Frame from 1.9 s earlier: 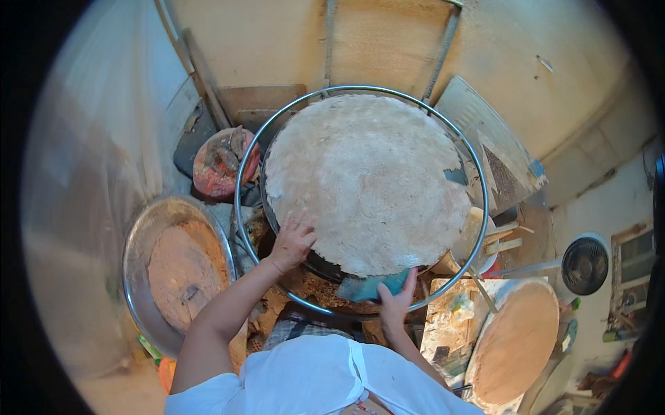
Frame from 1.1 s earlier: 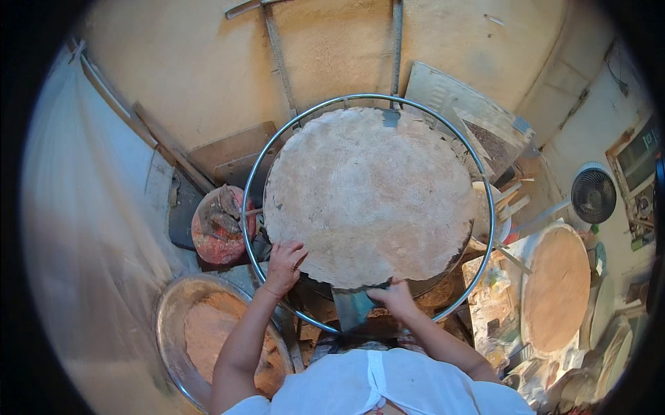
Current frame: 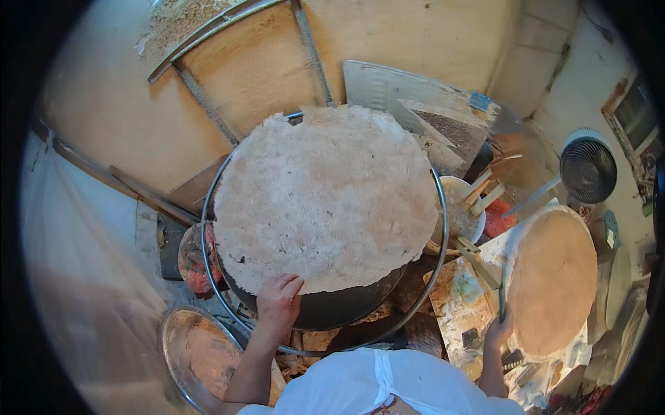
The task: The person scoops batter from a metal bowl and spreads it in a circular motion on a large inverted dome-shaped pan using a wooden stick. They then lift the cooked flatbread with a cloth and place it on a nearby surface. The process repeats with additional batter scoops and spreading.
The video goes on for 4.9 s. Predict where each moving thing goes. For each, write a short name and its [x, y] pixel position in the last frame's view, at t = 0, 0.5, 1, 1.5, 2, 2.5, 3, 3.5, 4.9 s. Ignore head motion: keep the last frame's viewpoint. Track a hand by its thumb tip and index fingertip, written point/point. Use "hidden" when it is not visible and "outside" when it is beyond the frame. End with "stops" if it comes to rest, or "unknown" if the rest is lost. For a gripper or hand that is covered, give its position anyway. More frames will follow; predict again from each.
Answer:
large round flatbread: [326, 199] [337, 254] [312, 226] [554, 256] [583, 293] [530, 305] stops
green scraper: [503, 296] [474, 326] stops
metal ladle: hidden hidden hidden hidden hidden hidden hidden [231, 380] [247, 398]
left hand: [298, 290]/[300, 281] [297, 318]/[301, 313] [293, 318]/[300, 317] [416, 307]/[428, 295] [513, 282]/[513, 277] [491, 309]/[489, 305] [292, 298]/[279, 288] [248, 392]/[244, 393] [268, 401]/[270, 406]
right hand: [499, 315]/[506, 304] [417, 323]/[432, 305] [316, 198]/[324, 199] [611, 257]/[606, 249] [566, 347]/[561, 344] [553, 354]/[550, 355] [473, 234]/[468, 233] [452, 232]/[449, 234] [475, 246]/[468, 250]

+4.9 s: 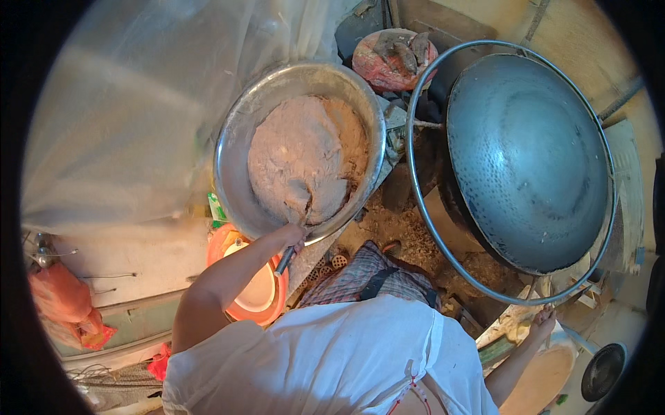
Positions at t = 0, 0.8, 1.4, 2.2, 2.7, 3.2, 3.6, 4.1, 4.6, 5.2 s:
metal ladle: [302, 216] [314, 181] [508, 234] [306, 194] stops
flat wooden spreading stick: hidden hidden [525, 271] [498, 236] [554, 233] [539, 245] [550, 234] [516, 234] [548, 233] [540, 237]
round griddle with steel ring handle: [528, 164] [528, 164] [528, 164] [528, 164] [518, 155] [526, 160] [520, 156] [525, 159] [522, 158] [519, 159]
lump of dough: hidden [329, 109] [527, 231] [549, 240] [564, 237] [553, 248] [554, 247] [548, 253] stops
left hand: [305, 232]/[302, 239] [311, 199]/[308, 224] [469, 225]/[452, 223] [373, 164]/[370, 178] [402, 156]/[397, 167] [393, 157]/[396, 166] [392, 145]/[391, 152] [410, 173]/[403, 176] [405, 175]/[404, 180] [398, 170]/[400, 184]
right hand: [556, 309]/[551, 305] [556, 314]/[551, 310] [501, 311]/[476, 315] [484, 282]/[473, 287] [520, 282]/[504, 295] [505, 297]/[494, 301] [522, 285]/[502, 297] [500, 291]/[487, 294] [516, 290]/[500, 300] [512, 295]/[501, 303]

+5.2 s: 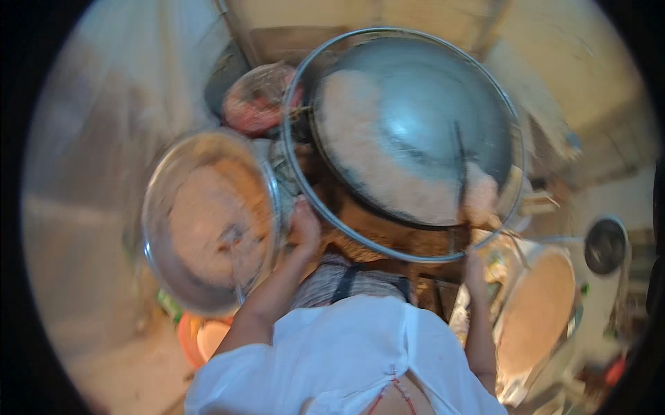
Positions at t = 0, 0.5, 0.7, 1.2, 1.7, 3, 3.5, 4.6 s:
flat wooden spreading stick: [462, 187] [451, 186] [465, 173] [435, 190] [468, 172] [465, 190] [463, 178] [415, 196]
round griddle with steel ring handle: [412, 133] [406, 134] [417, 132] [426, 133] stops
left hand: [306, 196]/[314, 207] [287, 184]/[294, 188] [308, 194]/[313, 203] [292, 186]/[296, 189] [305, 182]/[306, 190] [308, 183]/[306, 188] [309, 193]/[313, 201] [290, 183]/[296, 190]
right hand: [465, 247]/[459, 259] [453, 244]/[451, 249] [465, 233]/[459, 247] [447, 248]/[442, 258] [463, 234]/[455, 249] [463, 245]/[454, 258] [456, 238]/[449, 249] [446, 251]/[440, 260]

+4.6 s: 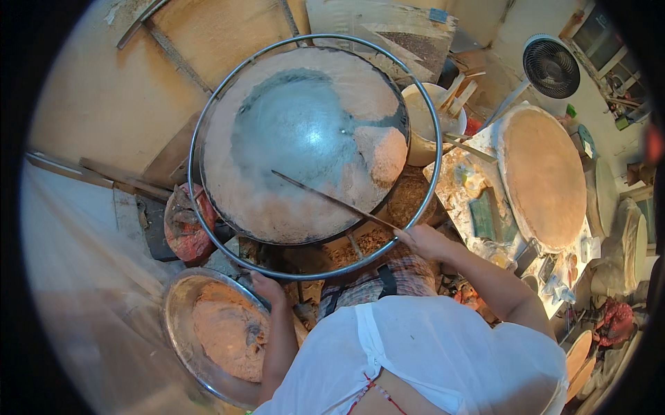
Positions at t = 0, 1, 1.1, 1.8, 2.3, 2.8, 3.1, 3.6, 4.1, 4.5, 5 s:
flat wooden spreading stick: [338, 202] [385, 179] [377, 177] [340, 187] [358, 169] [331, 178] [335, 176] [338, 165] [343, 177] [335, 179] [361, 172]
lump of dough: [388, 156] [367, 162] [362, 164] [322, 175] [323, 176] [318, 172] [321, 171] [313, 170] [325, 165] [316, 164] [316, 166]
left hand: [252, 270]/[262, 269] [244, 250]/[245, 255] [243, 249]/[245, 255] [234, 255]/[256, 257] [284, 266]/[311, 270] [275, 267]/[295, 269] [325, 264]/[345, 282] [289, 270]/[316, 273] [279, 267]/[302, 270] [336, 262]/[353, 280] [296, 267]/[325, 276]
right hand: [400, 221]/[406, 228] [405, 226]/[412, 223] [399, 234]/[407, 231] [374, 238]/[386, 237] [384, 231]/[397, 230] [359, 231]/[372, 228] [360, 235]/[374, 233] [375, 213]/[388, 210] [371, 235]/[383, 233] [364, 235]/[378, 232] [382, 223]/[395, 221]

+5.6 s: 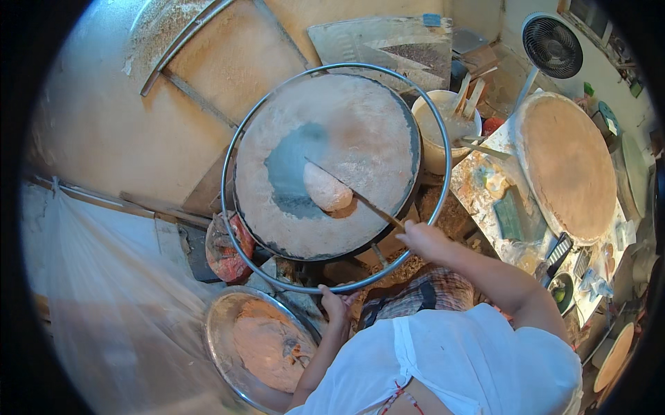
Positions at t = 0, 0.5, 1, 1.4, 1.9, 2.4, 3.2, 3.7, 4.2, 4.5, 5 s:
metal ladle: [298, 358] [298, 358] [298, 358] [298, 358] [298, 358] [297, 354] [302, 374] [245, 361] [260, 251] [278, 209] [300, 237]
flat wooden spreading stick: [356, 195] [392, 192] [359, 195] [360, 182] [382, 151] [366, 166] [363, 171] [366, 166] [372, 177] [375, 159] [338, 220]
lump of dough: [327, 188] [343, 179] [333, 180] [335, 175] [347, 161] [342, 153] [327, 144] [319, 149] [317, 149] [312, 155] [274, 197]
left hand: [319, 285]/[344, 286] [332, 281]/[352, 289] [377, 273]/[393, 287] [322, 284]/[350, 286] [388, 273]/[404, 283] [302, 362]/[298, 364] [308, 381]/[310, 383] [249, 360]/[258, 364] [262, 265]/[274, 280] [277, 212]/[288, 226] [282, 227]/[286, 240]
right hand: [398, 239]/[411, 233] [415, 240]/[428, 239] [391, 245]/[405, 241] [399, 223]/[412, 221] [417, 200]/[427, 200] [399, 216]/[409, 211] [387, 216]/[398, 215] [400, 204]/[412, 200] [400, 209]/[412, 205] [410, 192]/[422, 186] [378, 254]/[390, 248]

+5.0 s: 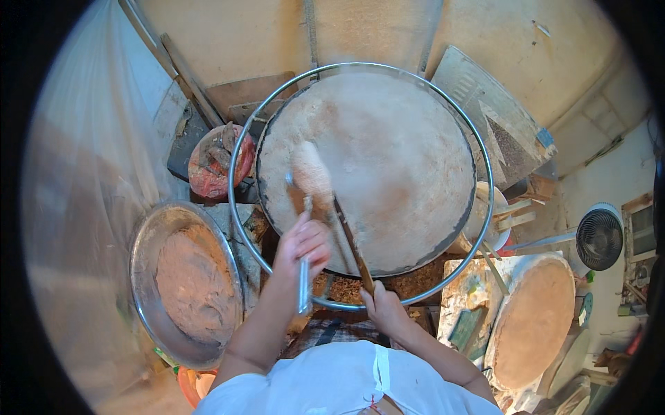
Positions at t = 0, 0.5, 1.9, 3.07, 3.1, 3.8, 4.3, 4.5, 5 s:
metal ladle: [306, 228] [180, 319] [208, 329] [208, 329] [208, 329] [208, 329] [208, 329] hidden hidden
flat wooden spreading stick: [348, 237] [405, 217] [413, 159] [471, 217] [468, 216] [527, 267] [552, 270] stops
long wooden paddle: [495, 273] [495, 273] [495, 273] [495, 273] [495, 273] [495, 273] [489, 270] [493, 307] [487, 266]
round griddle with steel ring handle: [366, 173] [366, 173] [363, 176] [367, 174] [368, 174] [382, 179] stops
left hand: [300, 211]/[298, 231] [183, 320]/[194, 330] [244, 217]/[247, 225] [275, 262]/[278, 269] [280, 266]/[284, 273] [361, 308]/[358, 319] [352, 312]/[345, 319] [372, 290]/[363, 298] [466, 277]/[477, 249]
right hand: [361, 294]/[373, 294] [418, 245]/[423, 252] [455, 203]/[459, 219] [454, 285]/[454, 289] [456, 278]/[454, 283] [519, 291]/[522, 298] [484, 285]/[486, 290] [481, 343]/[481, 343] [458, 355]/[456, 362]

